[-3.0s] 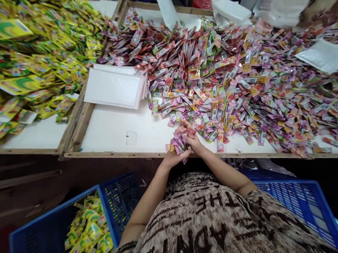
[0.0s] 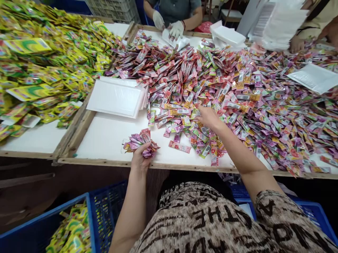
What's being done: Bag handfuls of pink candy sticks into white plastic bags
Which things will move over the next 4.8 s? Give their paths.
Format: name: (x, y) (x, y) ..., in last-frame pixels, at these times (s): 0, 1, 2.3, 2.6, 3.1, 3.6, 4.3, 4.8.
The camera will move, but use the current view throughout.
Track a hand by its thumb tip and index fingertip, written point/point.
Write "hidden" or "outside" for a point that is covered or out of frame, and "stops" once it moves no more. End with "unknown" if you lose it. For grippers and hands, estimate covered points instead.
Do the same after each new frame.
bunch of pink and purple candy sticks: (140, 143) (140, 144) (170, 151) (169, 156) (164, 151) (160, 152) (163, 152) (162, 148)
left hand: (151, 144)/(151, 142) (151, 145)/(151, 143) (182, 158)/(180, 146) (182, 164)/(176, 145) (174, 157)/(172, 144) (168, 157)/(166, 145) (173, 156)/(170, 144) (173, 152)/(174, 148)
right hand: (197, 117)/(198, 111) (203, 135)/(205, 131) (177, 149)/(169, 139) (172, 166)/(169, 135) (174, 145)/(167, 135) (165, 147)/(169, 142) (168, 142)/(169, 136) (160, 171)/(166, 136)

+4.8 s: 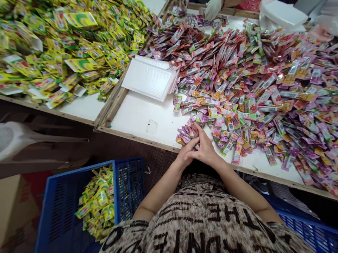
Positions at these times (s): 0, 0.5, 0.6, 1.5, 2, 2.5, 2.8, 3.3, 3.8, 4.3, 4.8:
bunch of pink and purple candy sticks: (189, 134) (193, 137) (200, 137) (221, 127) (197, 144) (198, 142) (202, 141) (200, 141) (188, 152) (188, 156) (188, 161)
white plastic bag: (147, 79) (147, 79) (147, 79) (179, 137) (170, 139) (186, 110) (202, 97) (193, 114) (177, 139) (174, 144) (173, 148)
left hand: (200, 140)/(201, 136) (207, 146)/(204, 134) (209, 153)/(208, 137) (190, 147)/(189, 146) (193, 135)/(194, 134) (194, 142)/(197, 139) (200, 143)/(184, 122) (191, 140)/(190, 128) (182, 155)/(179, 143) (186, 158)/(178, 145) (186, 160)/(186, 150)
right hand: (184, 155)/(194, 123) (195, 149)/(195, 130) (197, 146)/(199, 130) (214, 141)/(217, 125) (199, 151)/(196, 139) (197, 144)/(199, 137) (197, 145)/(201, 134) (194, 140)/(195, 135) (187, 155)/(188, 146) (186, 153)/(186, 147) (186, 168)/(186, 151)

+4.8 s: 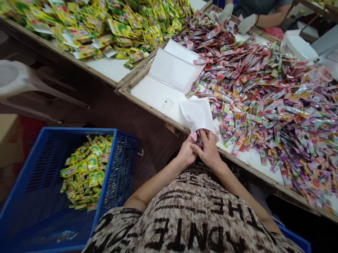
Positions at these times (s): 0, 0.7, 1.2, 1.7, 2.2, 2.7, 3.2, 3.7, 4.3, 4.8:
white plastic bag: (198, 116) (196, 119) (209, 127) (207, 128) (212, 129) (208, 128) (214, 136) (220, 137) (221, 140) (219, 135)
left hand: (198, 135)/(199, 129) (203, 143)/(200, 134) (213, 154)/(209, 140) (214, 155)/(211, 153) (211, 136)/(212, 134) (213, 141)/(218, 137) (205, 152)/(212, 148) (209, 158)/(215, 153) (212, 156)/(223, 155) (209, 154)/(216, 152)
right hand: (195, 143)/(198, 129) (194, 142)/(197, 136) unknown

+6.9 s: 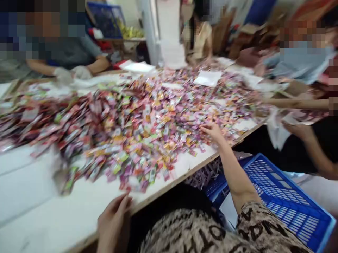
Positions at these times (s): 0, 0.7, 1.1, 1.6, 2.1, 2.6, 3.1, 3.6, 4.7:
bunch of pink and purple candy sticks: hidden hidden hidden (123, 168) (129, 176) (115, 189) (98, 208) (75, 216) (70, 216)
left hand: (130, 193)/(129, 192) (124, 194)/(127, 191) (123, 186)/(124, 191) (126, 174)/(119, 171) (137, 177)/(125, 178) (122, 191)/(118, 181) (107, 202)/(105, 198) (88, 202)/(89, 205) (79, 207)/(85, 196)
right hand: (201, 127)/(202, 126) (149, 172)/(151, 172) (149, 169)/(151, 161) (161, 161)/(158, 159) (154, 162)/(153, 157) (144, 176)/(150, 174) (138, 189)/(143, 182) (116, 182)/(112, 185) (101, 185)/(100, 187)

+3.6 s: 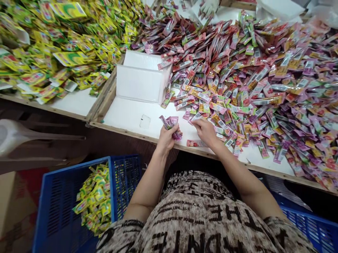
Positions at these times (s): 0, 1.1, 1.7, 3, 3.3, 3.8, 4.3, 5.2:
bunch of pink and purple candy sticks: (171, 126) (168, 124) (153, 122) (162, 127) (189, 135) (170, 127) stops
left hand: (181, 124)/(177, 126) (177, 123)/(176, 118) (159, 117)/(157, 120) (174, 128)/(171, 124) (197, 133)/(195, 127) (178, 124)/(176, 120) (176, 124)/(175, 118) (181, 127)/(178, 119)
right hand: (195, 125)/(190, 124) (190, 119)/(186, 120) (184, 105)/(181, 104) (204, 130)/(202, 131) (194, 124)/(191, 120) (228, 91)/(230, 92) (223, 84)/(227, 83) (248, 90)/(251, 93)

